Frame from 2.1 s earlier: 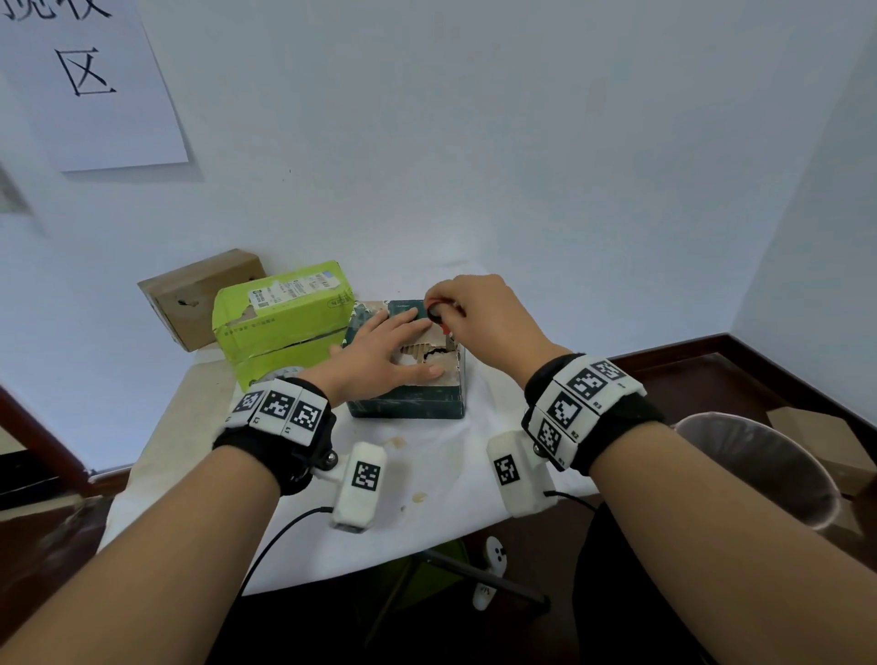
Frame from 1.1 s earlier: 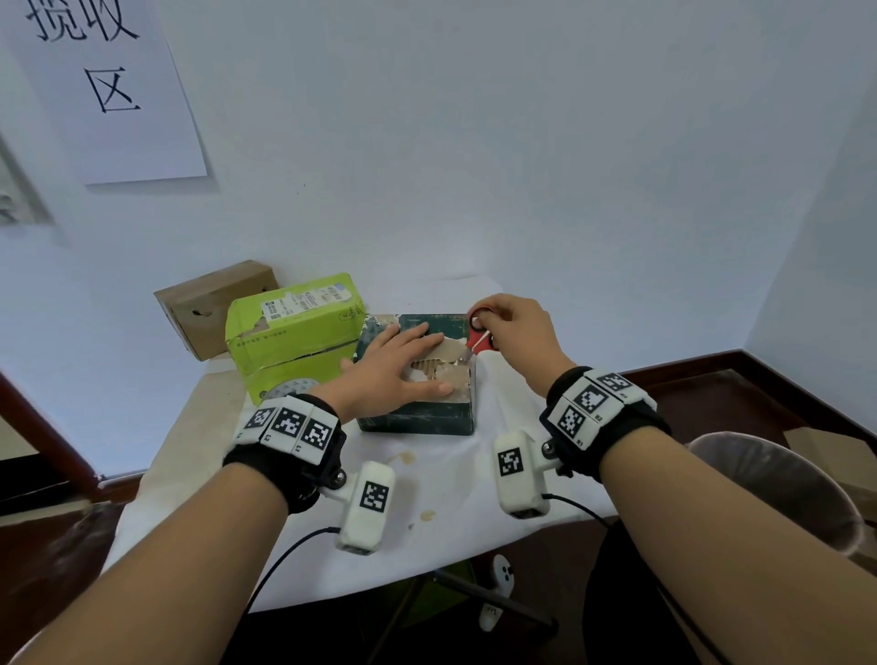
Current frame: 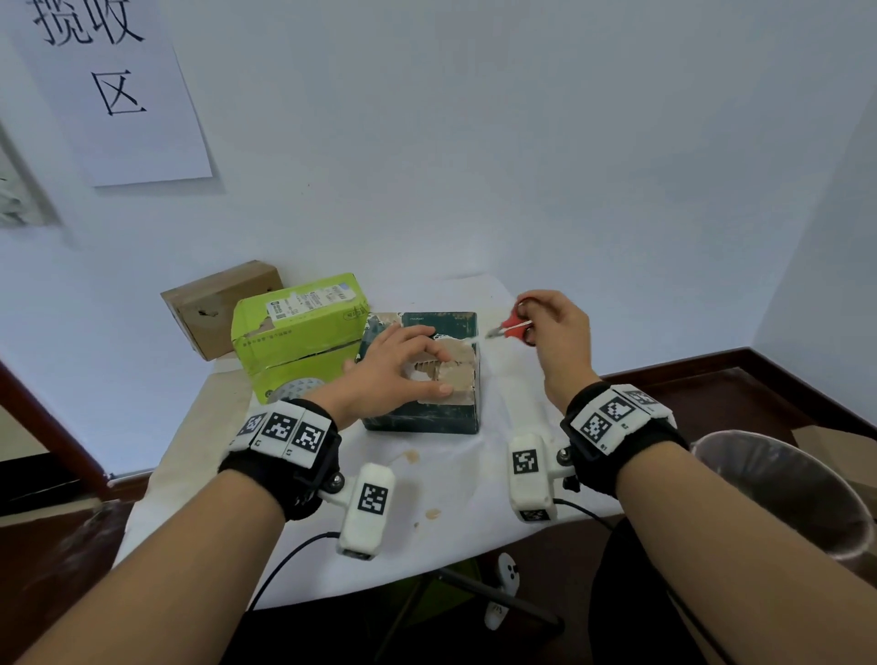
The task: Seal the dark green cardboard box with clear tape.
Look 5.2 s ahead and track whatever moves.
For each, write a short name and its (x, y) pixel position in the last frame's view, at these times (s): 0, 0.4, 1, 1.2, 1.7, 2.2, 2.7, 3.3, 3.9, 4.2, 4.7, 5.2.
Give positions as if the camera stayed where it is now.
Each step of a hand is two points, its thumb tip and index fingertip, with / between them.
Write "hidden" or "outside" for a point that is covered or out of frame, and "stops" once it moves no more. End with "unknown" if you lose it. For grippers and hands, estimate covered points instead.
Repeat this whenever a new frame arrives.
dark green cardboard box: (423, 373) (423, 373) (436, 385) stops
red-handled scissors: (511, 326) (487, 332) (503, 341) (517, 339) (531, 341) (525, 342) (514, 345) (513, 357) (512, 369) (534, 382) (569, 446) (569, 446)
roll of yellowish clear tape: (297, 392) (297, 392) (297, 392) (297, 392) (297, 392) (297, 392) (297, 392) (297, 392) (297, 392) (308, 430) (304, 330) (380, 257)
left hand: (456, 395)/(452, 367) (452, 399)/(448, 375) (460, 382)/(459, 376) (455, 370)/(461, 373) (473, 372)/(471, 361) (463, 366)/(464, 355) (436, 375)/(431, 371) (419, 358)/(419, 339) (347, 362)/(344, 346) (331, 407)/(322, 400) (297, 324)/(300, 322) (362, 269)/(370, 259)
right hand: (531, 310)/(521, 300) (490, 305)/(480, 294) (469, 341)/(482, 323) (474, 344)/(489, 328) (475, 345)/(490, 330) (474, 344)/(488, 331) (473, 342)/(487, 331) (483, 330)/(487, 332) (514, 357)/(505, 361) (543, 339)/(539, 343) (533, 325)/(516, 313) (403, 213)/(395, 214)

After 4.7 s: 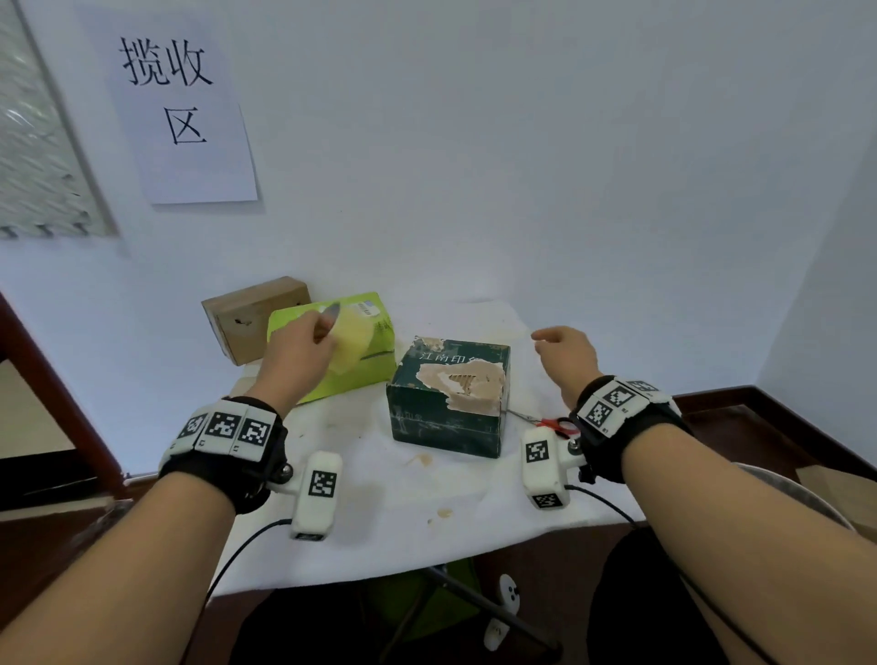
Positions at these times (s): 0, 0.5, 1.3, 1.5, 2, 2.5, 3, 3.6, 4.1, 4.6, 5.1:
roll of yellowish clear tape: (344, 336) (420, 277) (466, 301) (485, 300) (494, 291) (529, 311) (540, 367) (533, 423) (521, 399) (500, 405) (504, 398)
left hand: (332, 332)/(334, 331) (397, 286)/(404, 278) (454, 262)/(457, 248) (470, 261)/(465, 260) (467, 259)/(469, 264) (485, 262)/(487, 267) (485, 293)/(488, 300) (411, 373)/(414, 358) (414, 357)/(407, 347) (406, 361)/(416, 350) (467, 313)/(456, 342)
right hand: (543, 345)/(527, 335) (436, 241)/(428, 241) (459, 252)/(457, 256) (473, 254)/(468, 258) (484, 270)/(510, 247) (502, 278)/(516, 264) (516, 309)/(519, 325) (497, 377)/(504, 389) (500, 352)/(506, 364) (474, 358)/(483, 367) (475, 347)/(482, 356)

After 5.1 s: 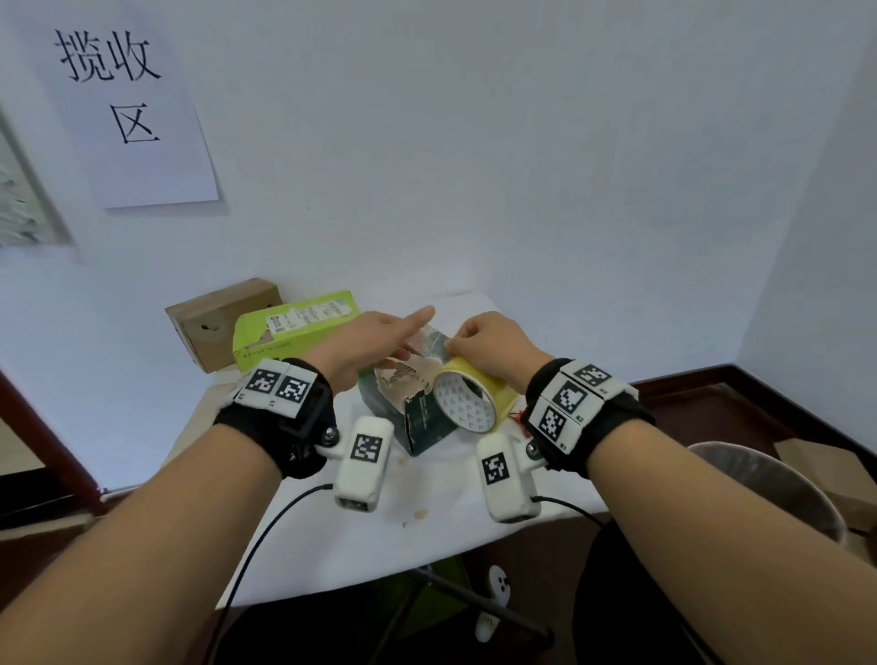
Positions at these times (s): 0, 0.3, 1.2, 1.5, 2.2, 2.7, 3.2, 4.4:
roll of yellowish clear tape: (473, 395) (469, 391) (480, 427) (466, 425) (449, 423) (452, 425) stops
left hand: (434, 308)/(426, 339) (424, 327)/(416, 340) (397, 333)/(389, 346) (389, 328)/(383, 343) (385, 336)/(381, 347) (384, 342)/(380, 351) (387, 348)/(382, 354) (368, 354)/(375, 347)
right hand: (445, 343)/(453, 352) (440, 329)/(464, 355) (440, 378)/(471, 398) (446, 367)/(466, 384) (450, 362)/(451, 377) (434, 371)/(449, 388) (438, 380)/(448, 393) (437, 381)/(446, 392)

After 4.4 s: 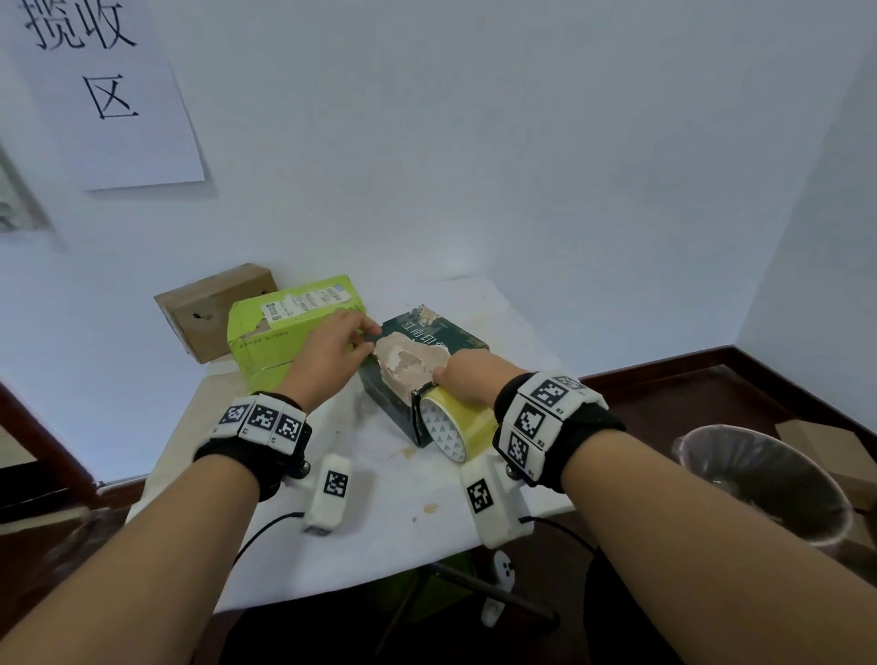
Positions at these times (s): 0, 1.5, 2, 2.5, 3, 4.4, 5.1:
dark green cardboard box: (421, 370) (425, 370) (427, 372) (427, 368) (426, 365) (459, 366) (455, 366)
red-handled scissors: hidden hidden hidden hidden hidden (493, 293) (452, 321)
roll of yellowish clear tape: (459, 422) (463, 432) (473, 455) (471, 458) (451, 440) stops
left hand: (371, 342)/(379, 335) (366, 386)/(412, 356) (401, 366)/(421, 357) (445, 369)/(425, 367) (448, 383)/(426, 365) (441, 383)/(439, 362) (418, 347)/(418, 337)
right hand: (445, 371)/(454, 381) (444, 382)/(438, 398) (451, 402)/(449, 419) (448, 404)/(451, 433) (469, 372)/(469, 398) (493, 314)/(488, 296) (455, 337)/(451, 315)

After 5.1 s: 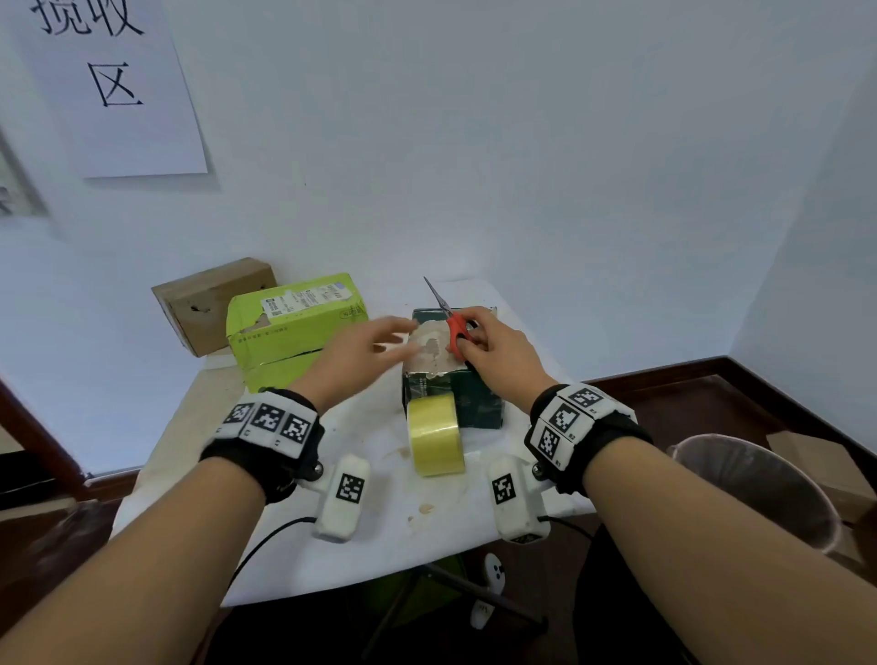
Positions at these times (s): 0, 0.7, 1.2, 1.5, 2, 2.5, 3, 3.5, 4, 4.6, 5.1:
red-handled scissors: (452, 321) (431, 341) (428, 342) (428, 338) (425, 338) (479, 393) (461, 396) (461, 393) (454, 395) (459, 408) (466, 359)
roll of yellowish clear tape: (434, 435) (423, 427) (417, 435) (409, 446) (410, 444) (413, 446) (408, 445) (409, 440) (409, 442) (379, 443) (385, 446)
left hand: (417, 346)/(418, 336) (427, 379)/(427, 392) (427, 380)/(427, 392) (423, 392)/(422, 403) (421, 396)/(427, 401) (423, 397)/(428, 402) (422, 397)/(425, 402) (423, 396)/(423, 402) (423, 397)/(427, 402) (397, 396)/(399, 398) (408, 405)/(408, 406)
right hand: (454, 338)/(452, 315) (431, 360)/(430, 347) (426, 355)/(431, 349) (425, 355)/(432, 350) (430, 353)/(423, 343) (453, 395)/(491, 418) (450, 410)/(471, 421) (452, 408)/(470, 412) (443, 414)/(462, 416) (443, 419)/(471, 429) (465, 378)/(454, 353)

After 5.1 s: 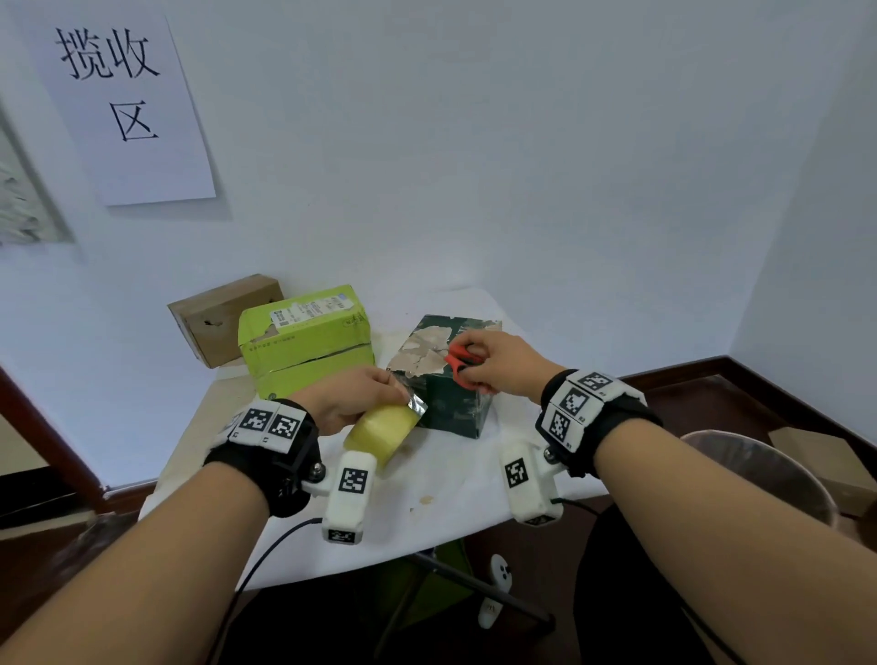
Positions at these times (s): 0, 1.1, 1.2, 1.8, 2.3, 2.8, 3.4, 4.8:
dark green cardboard box: (445, 372) (445, 372) (445, 372) (439, 360) (428, 361) (428, 361) (413, 353) (439, 350)
red-handled scissors: (460, 359) (512, 412) (514, 411) hidden hidden hidden hidden hidden
roll of yellowish clear tape: (382, 432) (338, 416) (338, 409) (349, 411) (344, 412) (342, 413) (350, 408) (367, 393)
left hand: (407, 403)/(407, 404) (351, 379)/(353, 388) (351, 369)/(352, 378) (373, 386)/(373, 393) (368, 387)/(369, 393) (367, 385)/(366, 394) (378, 386)/(374, 389) (391, 368)/(388, 370)
right hand: (459, 376)/(449, 354) (509, 426)/(524, 413) (508, 419)/(520, 413) (417, 346)/(420, 338) (393, 366)/(413, 346) (417, 399)/(415, 342) (475, 347)/(461, 314) (455, 339)/(496, 323)

